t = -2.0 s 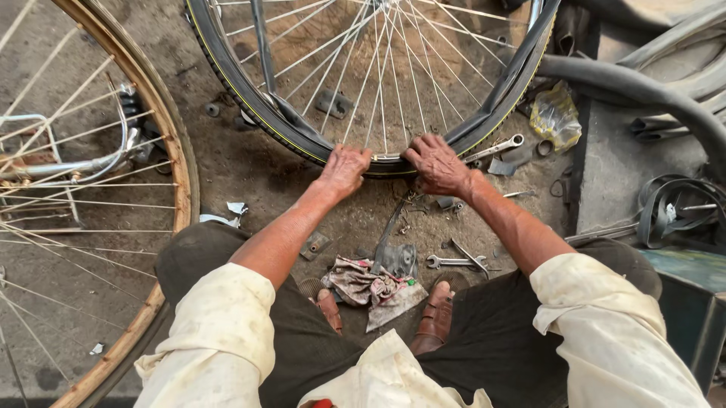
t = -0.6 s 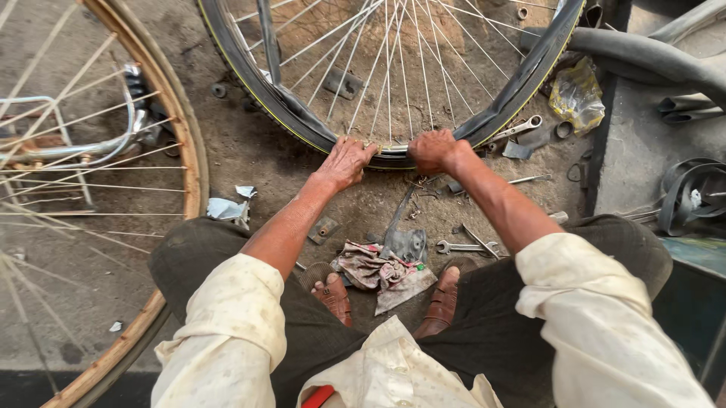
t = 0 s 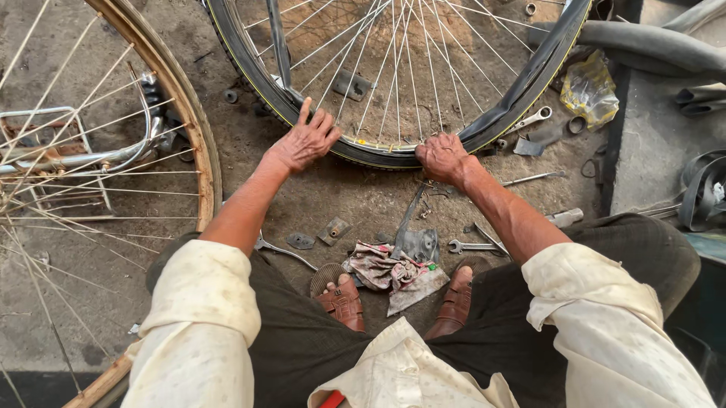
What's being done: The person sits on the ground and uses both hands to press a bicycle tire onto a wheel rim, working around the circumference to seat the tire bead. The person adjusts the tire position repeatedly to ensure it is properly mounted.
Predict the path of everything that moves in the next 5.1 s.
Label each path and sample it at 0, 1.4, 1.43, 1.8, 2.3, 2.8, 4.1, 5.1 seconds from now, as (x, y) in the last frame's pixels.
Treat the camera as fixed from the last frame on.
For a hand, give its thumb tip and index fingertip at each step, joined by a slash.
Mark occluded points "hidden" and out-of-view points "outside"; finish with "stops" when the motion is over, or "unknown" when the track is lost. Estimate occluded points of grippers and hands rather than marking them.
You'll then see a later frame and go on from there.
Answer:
bicycle wheel with black yellow-striped tire: (399, 40) (395, 44) (395, 44) (395, 41) (398, 50) (398, 53) (399, 68) (398, 72)
dark gray rubber inner tube: (284, 70) (282, 80) (280, 80) (279, 77) (282, 82) (279, 83) (280, 88) (280, 90)
left hand: (325, 137)/(335, 127) (370, 169)/(377, 152) (369, 170)/(375, 153) (368, 172)/(374, 155) (372, 169)/(379, 156) (371, 173)/(374, 160) stops
right hand: (427, 160)/(429, 155) (423, 176)/(410, 156) (424, 174)/(413, 157) (432, 167)/(432, 162) (489, 149)/(478, 134) (466, 158)/(470, 155) (414, 177)/(417, 160) (401, 181)/(396, 159)

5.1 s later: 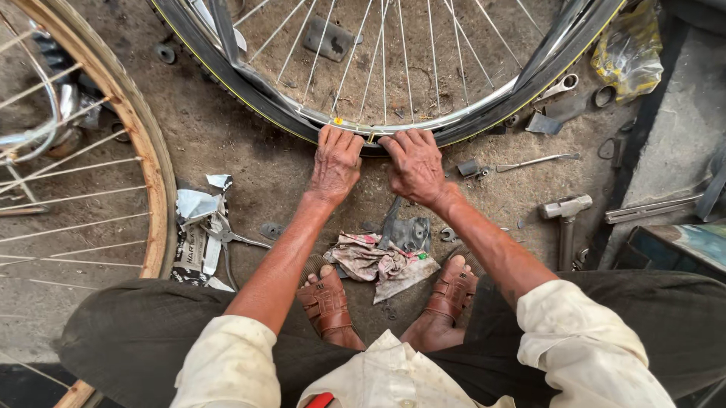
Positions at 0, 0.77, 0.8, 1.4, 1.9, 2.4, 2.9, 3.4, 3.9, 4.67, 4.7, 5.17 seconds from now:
bicycle wheel with black yellow-striped tire: (388, 23) (392, 17) (393, 17) (394, 19) (395, 20) (395, 15) (395, 6) (399, 13) (398, 4) outside outside (390, 42)
dark gray rubber inner tube: (230, 48) (231, 50) (230, 50) (234, 53) (237, 50) (238, 49) (239, 49) (241, 48) (237, 39) (240, 33) (239, 31) (244, 56)
left hand: (353, 154)/(360, 143) (344, 157)/(358, 139) (343, 158)/(357, 139) (354, 150)/(366, 137) (358, 158)/(369, 144) (364, 152)/(368, 143) (364, 148)/(366, 145) (373, 144)/(371, 136) (360, 137)/(362, 131) (367, 135)/(370, 103) (367, 137)/(371, 102) (363, 142)/(373, 102)
right hand: (389, 164)/(383, 137) (418, 122)/(412, 121) (420, 121)/(414, 120) (408, 161)/(385, 135) (393, 154)/(381, 138) (393, 159)/(383, 139) (384, 152)/(384, 142) (385, 144)/(389, 142) (389, 147)/(392, 118) (380, 148)/(388, 113) (379, 149)/(388, 114) (397, 157)/(399, 115)

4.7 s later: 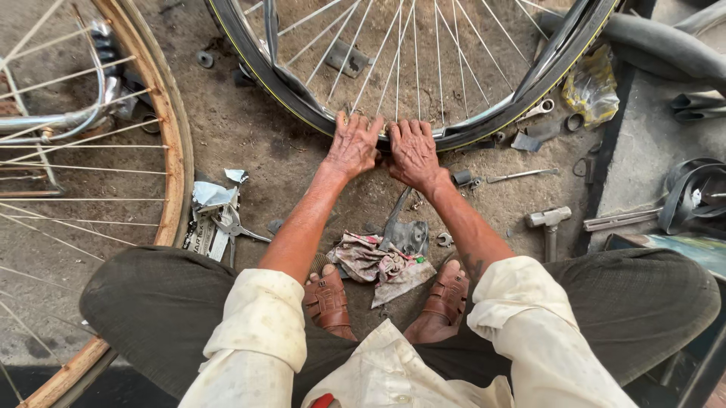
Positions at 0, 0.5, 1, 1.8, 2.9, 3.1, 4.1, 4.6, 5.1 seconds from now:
bicycle wheel with black yellow-striped tire: (411, 25) (400, 65) (416, 5) (398, 13) outside outside (406, 4) (403, 21) (404, 26)
dark gray rubber inner tube: (271, 48) (276, 66) (270, 2) (331, 22) outside outside (295, 31) (293, 52) (290, 54)
left hand: (371, 150)/(378, 117) (369, 153)/(380, 117) (385, 129)/(386, 115) (120, 214)/(104, 195) (245, 297)/(234, 292) (197, 266)/(187, 264) (407, 165)/(396, 117) (388, 174)/(380, 135) (382, 173)/(377, 136)
right hand: (383, 158)/(393, 126) (401, 162)/(405, 124) (418, 144)/(432, 101) (457, 150)/(462, 104) (461, 125)/(460, 95) (455, 116)/(450, 98) (447, 113)/(438, 101) (420, 132)/(411, 127) (416, 133)/(407, 133)

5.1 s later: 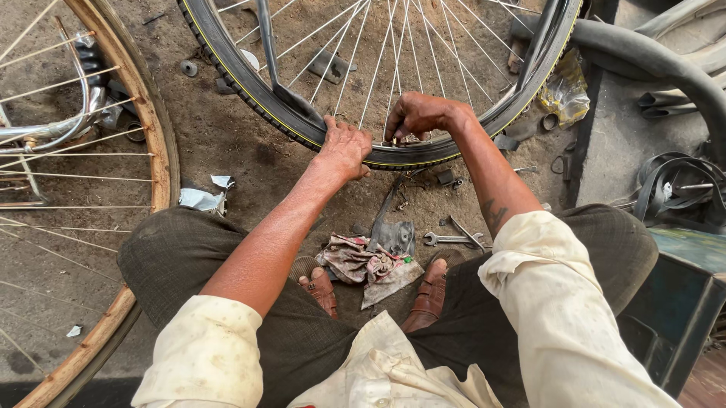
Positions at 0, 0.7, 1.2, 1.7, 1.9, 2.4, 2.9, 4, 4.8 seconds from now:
bicycle wheel with black yellow-striped tire: (381, 34) (382, 48) (383, 51) (382, 53) (383, 54) (383, 52) (381, 46) (374, 45) (374, 50)
left hand: (365, 177)/(359, 141) (361, 177)/(355, 139) (356, 178)/(351, 139) (349, 177)/(346, 139) (349, 177)/(345, 143) (350, 178)/(346, 144) (349, 177)/(345, 146) (359, 177)/(346, 145) (357, 178)/(344, 141)
right hand: (397, 137)/(387, 137) (394, 136)/(387, 135) (392, 139)/(382, 141) (383, 140)/(373, 140) (383, 142)/(375, 142) (376, 142)/(383, 143) (373, 143)/(395, 144) (390, 142)/(386, 122) (377, 162)/(385, 130)

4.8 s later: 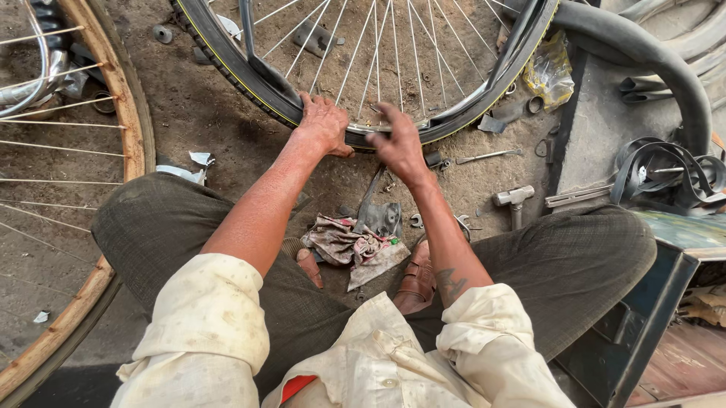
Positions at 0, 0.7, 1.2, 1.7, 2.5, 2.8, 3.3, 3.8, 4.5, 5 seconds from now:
bicycle wheel with black yellow-striped tire: (368, 28) (370, 25) (371, 26) (378, 18) outside outside outside outside outside outside
dark gray rubber inner tube: (248, 40) (260, 41) (259, 43) (250, 35) outside outside outside (286, 34) (264, 60) (258, 56)
left hand: (348, 159)/(335, 122) (353, 154)/(337, 120) (355, 158)/(336, 123) (349, 158)/(331, 118) (345, 158)/(325, 114) (349, 156)/(329, 116) (309, 23)/(304, 22) (304, 83)/(329, 69) (333, 139)/(341, 115) (328, 141)/(338, 119)
right hand: (370, 142)/(378, 110) (364, 152)/(381, 128) (395, 125)/(387, 109) (366, 121)/(355, 97) (346, 116)/(342, 100) (350, 117)/(348, 105) (398, 120)/(395, 112) (399, 128)/(404, 119) (407, 123)/(409, 116) (393, 142)/(395, 126)

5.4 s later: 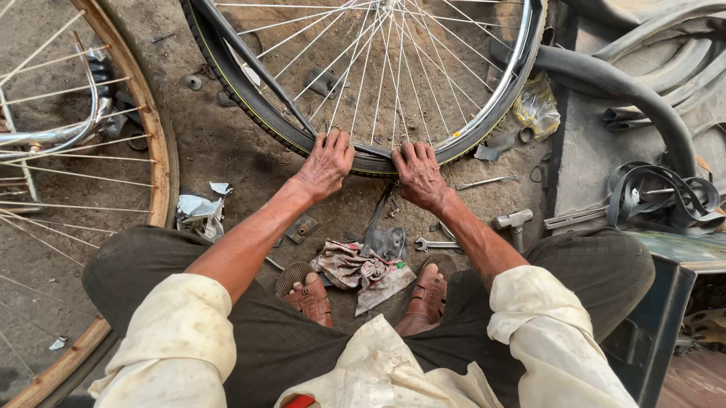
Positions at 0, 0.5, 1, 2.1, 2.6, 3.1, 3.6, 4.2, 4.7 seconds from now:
bicycle wheel with black yellow-striped tire: (370, 40) (369, 36) (367, 42) (368, 33) (363, 39) (365, 39) (368, 57) (378, 63) (377, 59)
dark gray rubber inner tube: (270, 82) (259, 76) (240, 80) (238, 73) (235, 72) (233, 67) (422, 149) (440, 118) (407, 151)
left hand: (334, 165)/(343, 151) (337, 166)/(349, 147) (349, 179)/(349, 169) (370, 169)/(366, 165) (362, 162)/(367, 172) (306, 120)/(308, 105) (334, 178)/(350, 164) (337, 180)/(361, 170) (342, 183)/(358, 162)
right hand: (404, 177)/(396, 148) (400, 180)/(391, 157) (382, 184)/(379, 166) (377, 167)/(383, 169) (393, 177)/(379, 165) (345, 196)/(343, 174) (460, 158)/(430, 135) (401, 137)/(389, 148) (424, 146)/(414, 147)

